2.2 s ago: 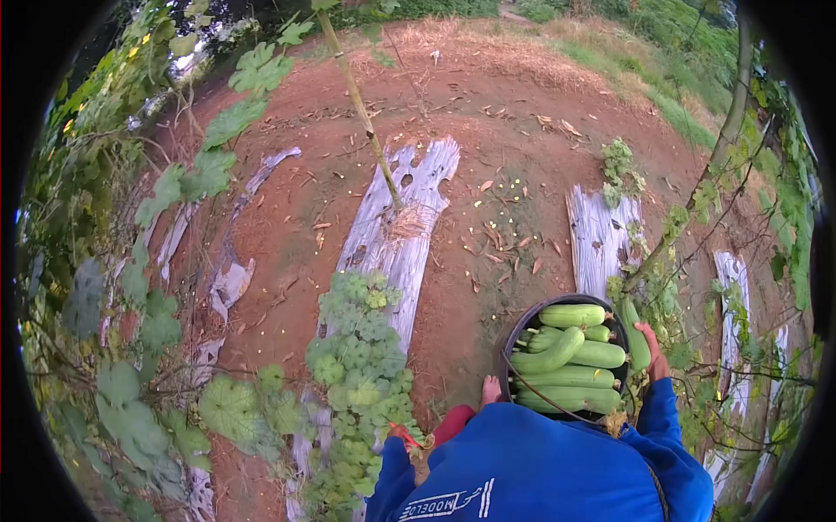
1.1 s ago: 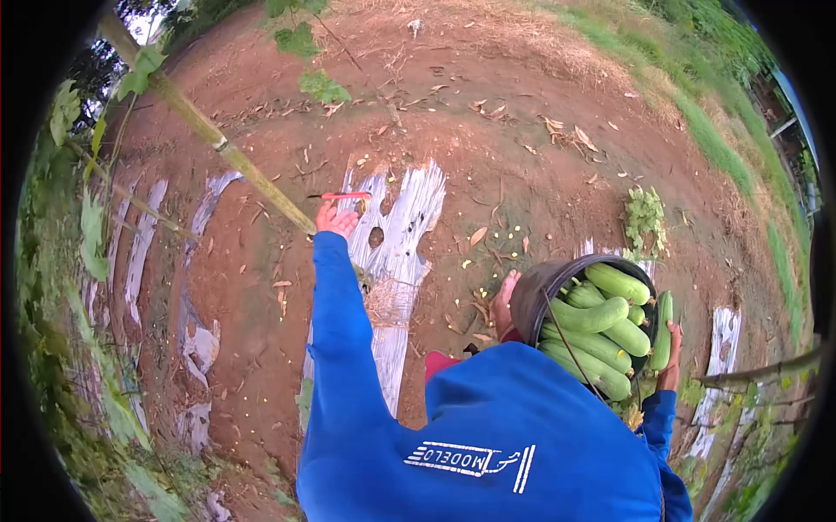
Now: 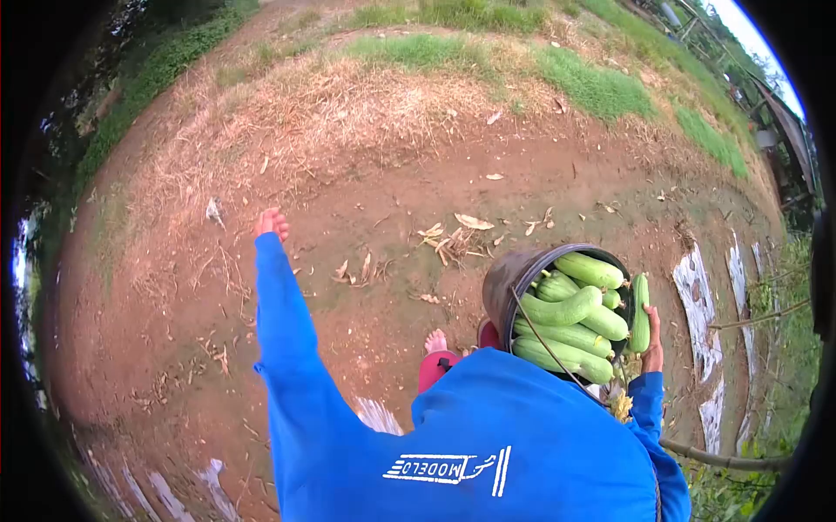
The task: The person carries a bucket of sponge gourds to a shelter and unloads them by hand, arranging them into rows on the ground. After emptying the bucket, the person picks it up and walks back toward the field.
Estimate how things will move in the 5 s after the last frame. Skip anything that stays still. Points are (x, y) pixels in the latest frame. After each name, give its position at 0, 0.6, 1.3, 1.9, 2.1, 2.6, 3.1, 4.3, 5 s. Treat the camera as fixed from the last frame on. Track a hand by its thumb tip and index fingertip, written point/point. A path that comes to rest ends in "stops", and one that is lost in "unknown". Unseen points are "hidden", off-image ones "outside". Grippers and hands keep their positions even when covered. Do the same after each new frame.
black plastic bucket with rope strap: (564, 313) (576, 179) (563, 38) (584, 38) (591, 27) (614, 6) (649, 30) (709, 76) (728, 96)
straight green sponge gourd: (640, 313) (641, 188) (618, 67) (625, 50) (629, 44) (647, 18) (674, 47) (724, 89) (741, 108)
curved green sponge gourd: (564, 311) (565, 174) (553, 36) (573, 34) (582, 24) (607, 4) (643, 26) (706, 74) (725, 92)
left hand: (270, 208)/(276, 210) (503, 152)/(514, 170) (523, 17)/(524, 34) (544, 17)/(550, 27) (555, 10)/(559, 19) outside/(589, 1) (632, 14)/(629, 16) (700, 64)/(698, 67) (718, 81)/(718, 83)
right hand: (650, 309)/(638, 308) (647, 178)/(635, 190) (620, 58)/(616, 73) (628, 43)/(623, 55) (631, 39)/(626, 50) (650, 13)/(648, 24) (677, 43)/(673, 52) (727, 87)/(724, 92) (743, 107)/(739, 110)

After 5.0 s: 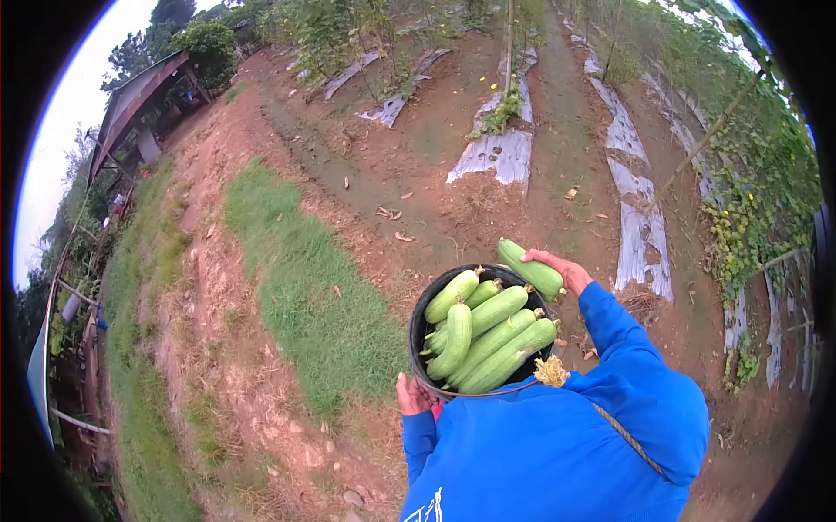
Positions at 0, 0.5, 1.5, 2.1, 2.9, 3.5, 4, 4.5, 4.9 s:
black plastic bucket with rope strap: (481, 331) (358, 240) (255, 148) (243, 130) (217, 113) (217, 107) (215, 102) stops
straight green sponge gourd: (530, 268) (410, 189) (283, 118) (265, 109) (237, 95) (231, 93) (223, 89) stops
curved green sponge gourd: (456, 343) (343, 249) (253, 151) (238, 135) (216, 114) (216, 108) stops
left hand: (394, 376)/(426, 382) (292, 271)/(314, 281) (232, 168)/(243, 170) (220, 147)/(227, 149) (204, 124)/(209, 126) (206, 119)/(209, 119) (207, 112)/(210, 113) stops
right hand: (529, 258)/(522, 270) (403, 177)/(409, 194) (279, 112)/(287, 120) (262, 105)/(268, 111) (235, 92)/(239, 97) (229, 90)/(233, 93) (222, 86)/(225, 88) stops

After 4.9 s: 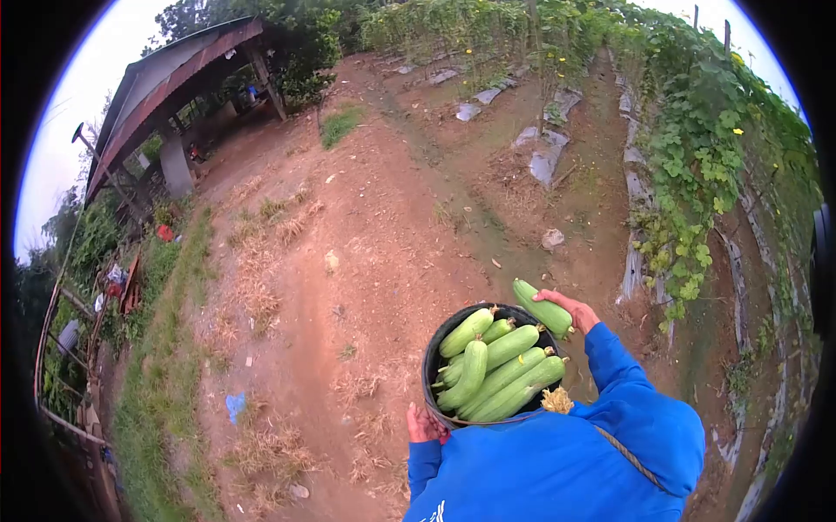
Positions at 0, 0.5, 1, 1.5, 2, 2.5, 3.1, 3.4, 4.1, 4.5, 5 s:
black plastic bucket with rope strap: (490, 365) (395, 245) (330, 197) (292, 170) (278, 153) (269, 140) (266, 131) (263, 125) (267, 114) (267, 109) (265, 106)
straight green sponge gourd: (542, 308) (446, 205) (361, 165) (314, 143) (297, 132) (286, 124) (283, 119) (276, 114) (279, 104) (278, 101) (276, 98)
curved green sponge gourd: (469, 378) (378, 251) (320, 202) (285, 176) (276, 156) (267, 141) (265, 132) (262, 127) (266, 115) (266, 109) (264, 106)
left hand: (409, 402)/(437, 413) (329, 259)/(344, 271) (289, 214)/(299, 220) (259, 187)/(270, 190) (257, 169)/(265, 171) (254, 151)/(259, 153) (253, 140)/(256, 142) (250, 134)/(255, 136) (256, 121)/(259, 122) (257, 115)/(260, 117) (257, 111)/(259, 113)
right hand: (539, 296)/(534, 305) (441, 194)/(446, 210) (356, 157)/(363, 169) (311, 136)/(317, 146) (294, 128)/(298, 135) (283, 120)/(287, 126) (282, 117)/(285, 121) (275, 111)/(278, 116) (278, 101)/(280, 104) (278, 98)/(279, 101) (275, 96)/(276, 99)

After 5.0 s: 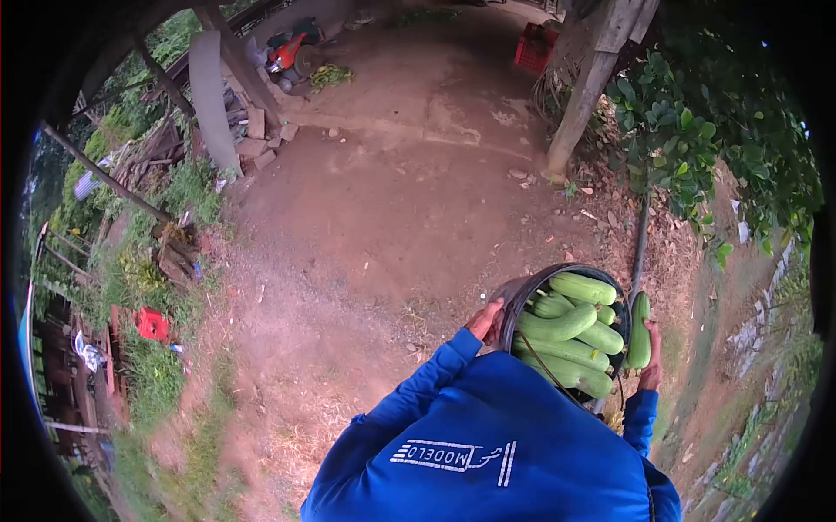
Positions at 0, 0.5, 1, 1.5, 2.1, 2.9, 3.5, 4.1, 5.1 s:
black plastic bucket with rope strap: (562, 334) (550, 162) (518, 90) (501, 44) (494, 19) outside outside outside (437, 11)
straight green sponge gourd: (639, 331) (609, 160) (555, 69) (540, 38) (522, 20) outside outside outside outside
curved green sponge gourd: (560, 326) (545, 160) (515, 88) (504, 43) (492, 19) outside outside outside (437, 12)
left hand: (497, 298)/(498, 330) (490, 142)/(497, 155) (468, 90)/(474, 97) (464, 45)/(475, 51) (460, 21)/(464, 24) outside outside outside (428, 14)/(431, 14)
right hand: (649, 321)/(633, 321) (615, 149)/(603, 153) (560, 62)/(554, 67) (545, 35)/(539, 36) (524, 17)/(522, 20) outside outside outside outside/(427, 2)

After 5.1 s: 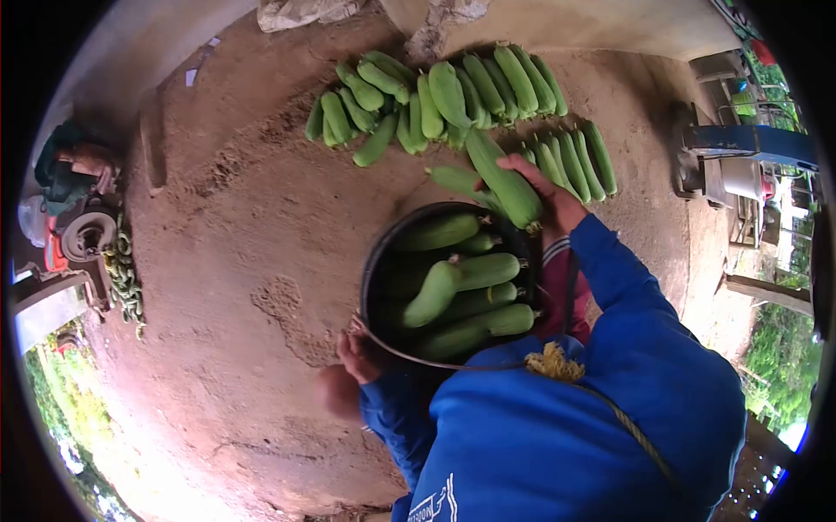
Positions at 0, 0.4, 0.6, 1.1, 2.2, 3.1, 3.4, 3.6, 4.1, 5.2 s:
black plastic bucket with rope strap: (448, 284) (436, 288) (432, 294) (425, 301) (411, 321) (417, 306) (421, 299) (421, 300) (426, 313) (431, 311)
straight green sponge gourd: (503, 179) (490, 114) (486, 92) (482, 78) (475, 81) stops
curved green sponge gourd: (434, 294) (420, 298) (414, 305) (401, 319) (378, 337) (384, 317) (394, 304) (392, 300) (403, 304) (395, 313)
left hand: (338, 338)/(361, 331) (345, 348)/(360, 329) (356, 344)/(356, 331) (351, 354)/(343, 348) (337, 358)/(327, 357) (331, 350)/(338, 355) (330, 342)/(340, 340) (328, 339)/(341, 334) (346, 364)/(359, 340) (365, 361)/(352, 341)
right hand: (503, 164)/(482, 185) (495, 95)/(463, 118) (487, 75)/(468, 89) (475, 82)/(487, 82) (496, 93)/(495, 71) (644, 169)/(622, 198) (545, 166)/(512, 218) (305, 245)/(318, 272) (475, 352)/(477, 353) (443, 231)/(436, 216)

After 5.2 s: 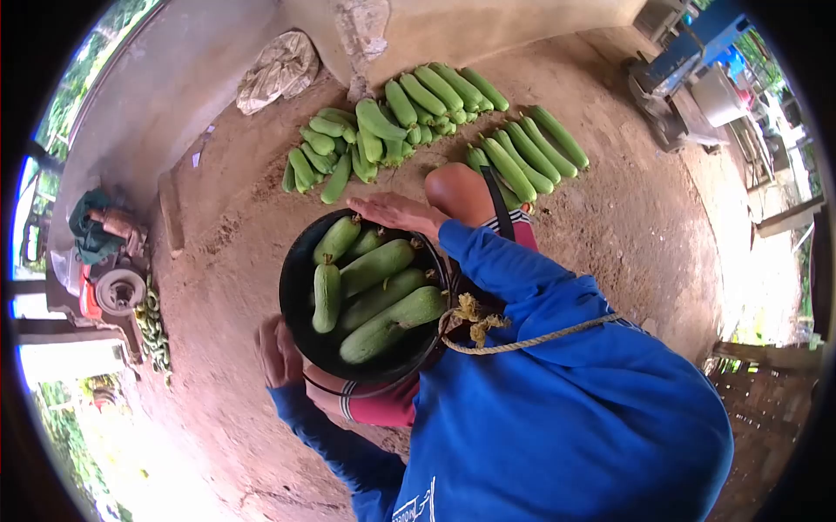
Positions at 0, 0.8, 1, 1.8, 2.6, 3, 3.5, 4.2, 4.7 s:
black plastic bucket with rope strap: (366, 295) (359, 296) (353, 298) (324, 311) (340, 308) (349, 301) (369, 292) stops
curved green sponge gourd: (327, 296) (325, 297) (322, 300) (303, 308) (299, 314) (319, 308) (356, 118) (382, 108) (321, 152)
left hand: (286, 330)/(279, 315) (497, 228)/(478, 242) (474, 228)/(453, 240) (445, 378)/(407, 359) (288, 359)/(299, 360) (248, 327)/(270, 329) (277, 269)/(289, 271) (283, 264)/(284, 275) (278, 262)/(287, 281)
right hand: (366, 219)/(351, 204) (367, 212)/(348, 199) (377, 211)/(350, 199) (497, 268)/(492, 279) (480, 350)/(446, 366) (338, 318)/(314, 292) (379, 102)/(373, 133) (378, 119)/(398, 105) (355, 298)/(334, 271)

